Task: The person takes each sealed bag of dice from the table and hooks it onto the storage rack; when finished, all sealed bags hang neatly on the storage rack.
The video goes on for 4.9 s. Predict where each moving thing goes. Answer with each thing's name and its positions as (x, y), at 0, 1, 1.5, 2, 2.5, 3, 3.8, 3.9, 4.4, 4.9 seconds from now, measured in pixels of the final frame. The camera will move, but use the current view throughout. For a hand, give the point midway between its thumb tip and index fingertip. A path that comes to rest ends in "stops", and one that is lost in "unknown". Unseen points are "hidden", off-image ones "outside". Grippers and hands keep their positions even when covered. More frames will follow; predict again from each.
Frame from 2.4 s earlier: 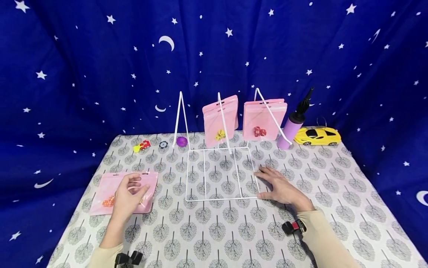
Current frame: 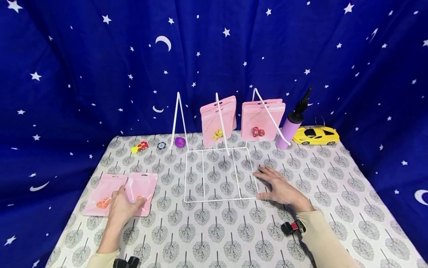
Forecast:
pink bag with yellow and purple dice: (139, 194) (146, 192) (153, 192) (162, 189) (168, 188) (172, 190) (173, 187) (171, 186) (170, 182) (171, 177)
left hand: (139, 193) (154, 195) (161, 193) (169, 188) (175, 188) (177, 187) (180, 181) (180, 181) (179, 178) (179, 173)

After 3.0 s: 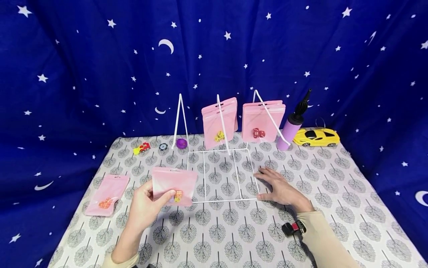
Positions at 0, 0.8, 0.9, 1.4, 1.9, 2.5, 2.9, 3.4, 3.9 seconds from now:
pink bag with yellow and purple dice: (174, 187) (177, 182) (176, 180) (175, 176) (175, 172) (176, 164) (178, 158) (178, 150) (178, 140)
left hand: (179, 186) (182, 181) (182, 180) (180, 177) (181, 173) (181, 165) (184, 158) (185, 150) (186, 142)

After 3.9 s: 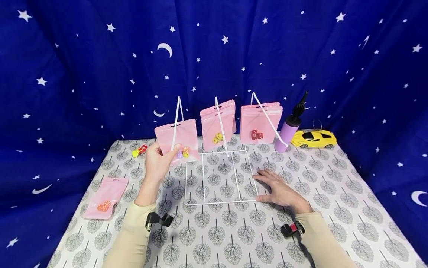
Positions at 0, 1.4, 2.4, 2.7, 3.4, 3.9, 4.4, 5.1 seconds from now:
pink bag with yellow and purple dice: (177, 142) (180, 127) stops
left hand: (185, 144) (185, 130) (183, 137) (181, 144) (166, 161) (153, 168) (142, 176) (124, 186)

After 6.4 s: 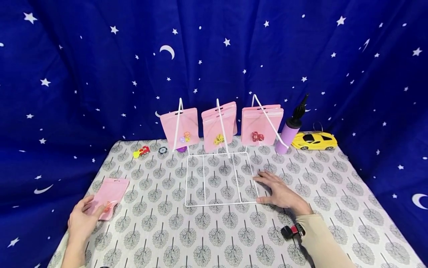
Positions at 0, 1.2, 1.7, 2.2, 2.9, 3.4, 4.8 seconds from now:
pink bag with orange dice: (107, 199) (107, 198) (105, 198) (108, 196) (114, 192) (120, 190) (146, 184)
left hand: (105, 200) (101, 204) (103, 203) (106, 201) (117, 199) (124, 196) (149, 191)

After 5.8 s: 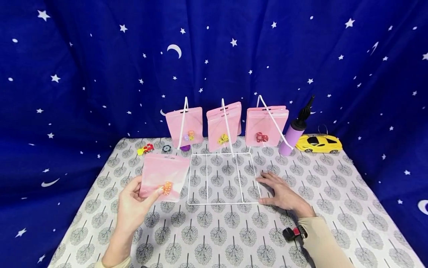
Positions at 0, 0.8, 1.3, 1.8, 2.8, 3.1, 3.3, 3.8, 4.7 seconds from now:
pink bag with orange dice: (164, 177) (178, 173) (179, 170) (180, 169) (182, 152) (183, 148) (183, 145) (185, 139) (184, 136)
left hand: (164, 184) (177, 179) (179, 175) (182, 175) (186, 160) (186, 155) (186, 152) (188, 146) (188, 144)

